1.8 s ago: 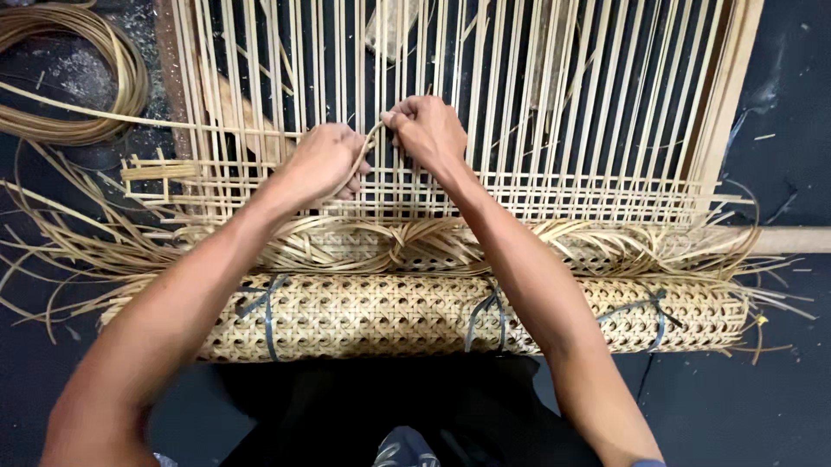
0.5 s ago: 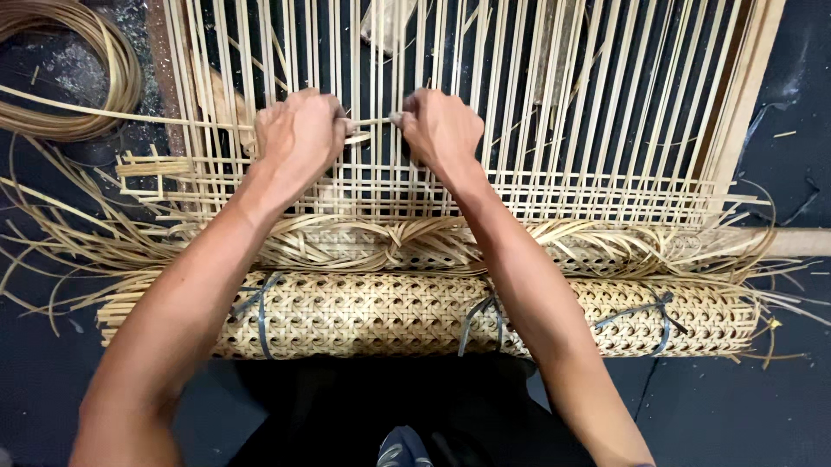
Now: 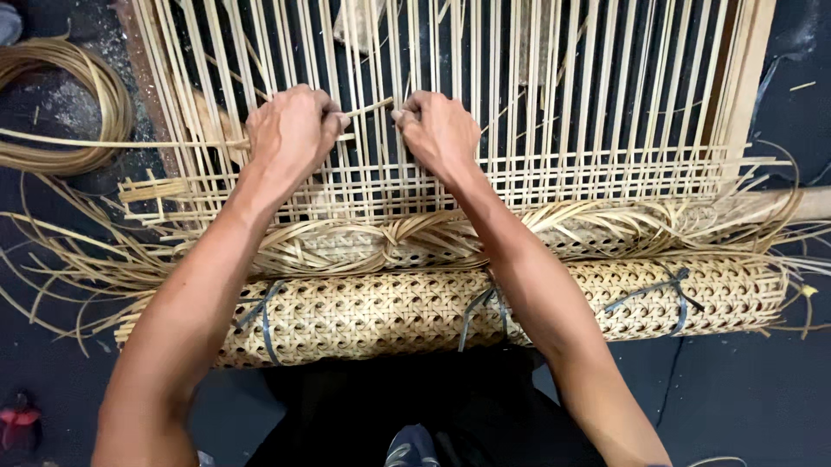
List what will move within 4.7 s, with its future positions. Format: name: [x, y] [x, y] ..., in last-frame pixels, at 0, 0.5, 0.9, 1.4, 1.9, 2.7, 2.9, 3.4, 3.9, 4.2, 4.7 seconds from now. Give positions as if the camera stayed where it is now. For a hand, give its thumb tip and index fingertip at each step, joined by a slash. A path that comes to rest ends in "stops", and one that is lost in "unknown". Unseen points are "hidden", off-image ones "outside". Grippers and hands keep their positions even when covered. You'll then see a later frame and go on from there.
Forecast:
long thin rattan strip: [364, 110] [354, 108] [356, 104] [357, 111] [362, 102] [374, 104] [391, 113] [387, 99] [391, 103] [443, 128] [521, 141]
left hand: [328, 108]/[333, 124] [324, 106]/[322, 125] [328, 103]/[328, 116] [315, 109]/[322, 124] [319, 102]/[326, 113] [334, 104]/[335, 113] [345, 111]/[344, 121] [341, 101]/[338, 111] [352, 101]/[344, 112] [370, 147]/[361, 132] [489, 157]/[493, 133]
right hand: [396, 108]/[403, 121] [372, 93]/[385, 94] [388, 93]/[385, 99] [388, 98]/[403, 104] [404, 90]/[406, 100] [422, 95]/[428, 99] [441, 105]/[442, 117] [435, 86]/[449, 96] [445, 103]/[448, 109] [550, 152]/[556, 157] [794, 135]/[796, 149]

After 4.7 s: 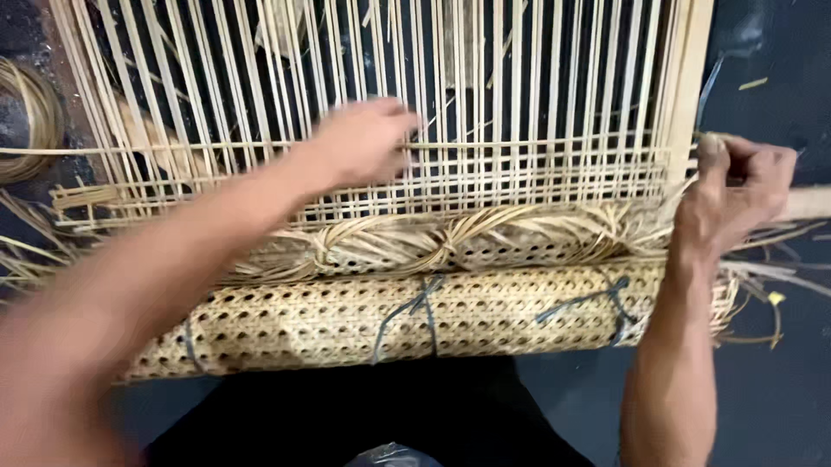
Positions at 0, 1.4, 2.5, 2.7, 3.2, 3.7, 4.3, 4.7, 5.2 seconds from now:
long thin rattan strip: [435, 145] [366, 119] [379, 107] [391, 117] [384, 118] [389, 109] [399, 114] [438, 129] [482, 144]
left hand: [400, 161]/[408, 138] [348, 141]/[351, 147] [361, 121]/[361, 128] [365, 122]/[366, 131] [353, 130]/[349, 141] [361, 116]/[360, 133] [359, 119]/[354, 133] [390, 136]/[384, 146] [429, 136]/[429, 143]
right hand: [710, 136]/[713, 152] [384, 100]/[394, 98] [405, 84]/[414, 73] [422, 101]/[427, 111] [420, 96]/[426, 101] [420, 91]/[428, 102] [438, 101]/[446, 105] [488, 129]/[496, 139] [753, 150]/[760, 161]

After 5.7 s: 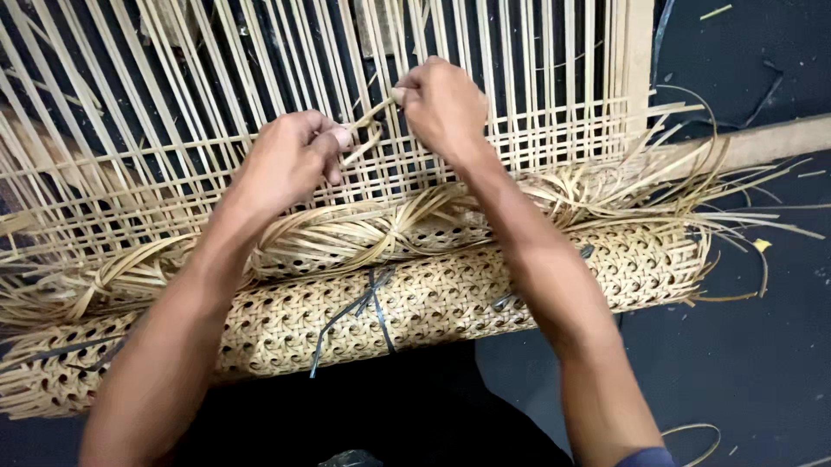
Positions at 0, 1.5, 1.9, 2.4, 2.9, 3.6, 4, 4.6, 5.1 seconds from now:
long thin rattan strip: [370, 114] [391, 95] [393, 82] [397, 79] [405, 75] [427, 68] [447, 111] [555, 70] [476, 75]
left hand: [343, 141]/[349, 154] [355, 113]/[363, 123] [351, 102]/[365, 115] [355, 100]/[361, 109] [362, 91]/[365, 100] [385, 85]/[382, 95] [397, 145]/[394, 115] [541, 91]/[531, 100] [462, 97]/[464, 107]
right hand: [395, 89]/[399, 97] [424, 65]/[432, 74] [428, 57]/[432, 59] [435, 52]/[447, 52] [454, 46]/[467, 41] [481, 51]/[483, 62] [662, 98]/[673, 109] [588, 54]/[587, 57] [483, 51]/[494, 49]

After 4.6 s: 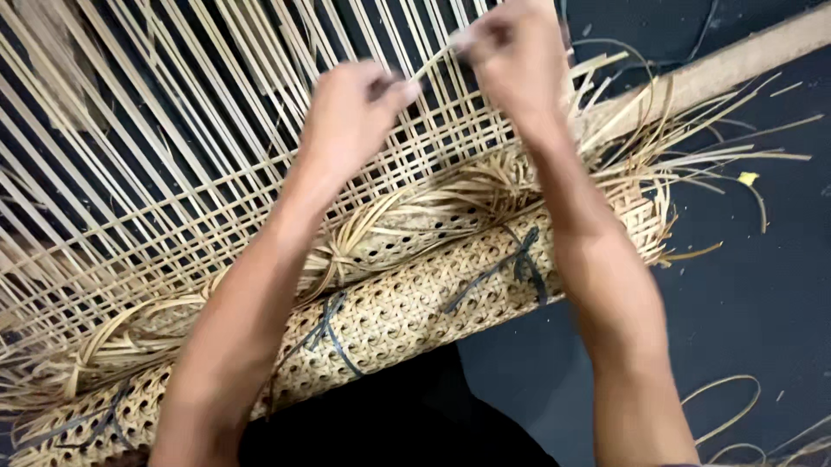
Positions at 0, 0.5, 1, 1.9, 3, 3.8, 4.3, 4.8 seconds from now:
long thin rattan strip: [432, 62] [366, 84] [378, 71] [395, 52] [402, 50] [407, 36] [430, 40] [437, 87]
left hand: [416, 91]/[413, 100] [352, 113]/[357, 121] [364, 100]/[368, 108] [373, 77]/[377, 83] [364, 86]/[367, 89] [362, 77]/[367, 78] [391, 93]/[384, 89] [411, 136]/[392, 134]
right hand: [468, 36]/[469, 39] [371, 57]/[384, 52] [385, 45]/[400, 43] [417, 24]/[423, 22] [448, 6]/[461, 1] unknown

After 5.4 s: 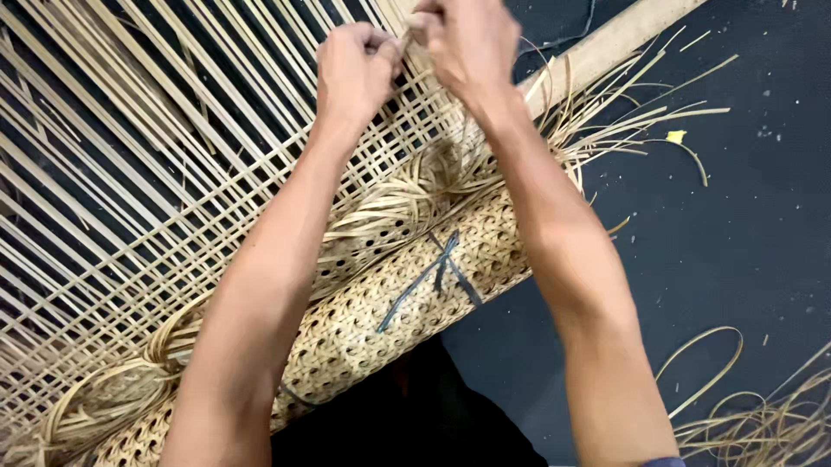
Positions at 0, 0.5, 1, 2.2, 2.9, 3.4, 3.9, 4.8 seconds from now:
long thin rattan strip: [405, 42] [392, 36] [392, 37] [389, 42] [422, 53] [421, 35] [408, 41] [423, 21]
left hand: [393, 48]/[400, 59] [388, 53]/[399, 40] [389, 54]/[401, 43] [383, 50]/[391, 44] [391, 95]/[390, 66] [416, 51]/[425, 46] [418, 48]/[416, 44] [401, 34]/[410, 33]
right hand: [425, 19]/[417, 17] [395, 26]/[398, 19] [408, 17]/[397, 14] [405, 57]/[414, 13] [474, 34]/[470, 42] [434, 23]/[438, 12] [415, 33]/[429, 25] [449, 8]/[452, 19]

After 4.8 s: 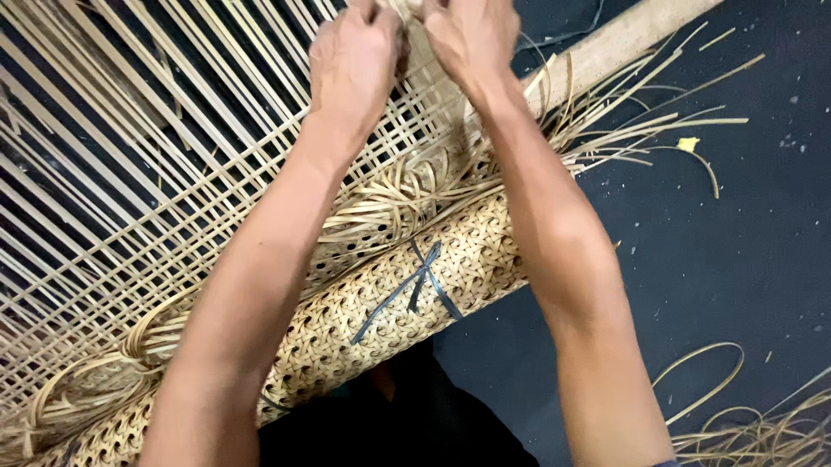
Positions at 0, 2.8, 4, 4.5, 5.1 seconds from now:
long thin rattan strip: [408, 13] [99, 258] [278, 144] [403, 54] [401, 59]
orange pneumatic staple gun: hidden outside [631, 27] [630, 15] [630, 15]
orange air hose: hidden hidden [320, 316] [324, 290] [324, 290]
left hand: [376, 30]/[387, 29] outside [376, 100]/[390, 80] [348, 91]/[370, 79] [341, 94]/[377, 79]
right hand: outside/[439, 11] [265, 352]/[262, 335] [664, 11]/[658, 66] [433, 35]/[439, 29] [437, 31]/[437, 37]

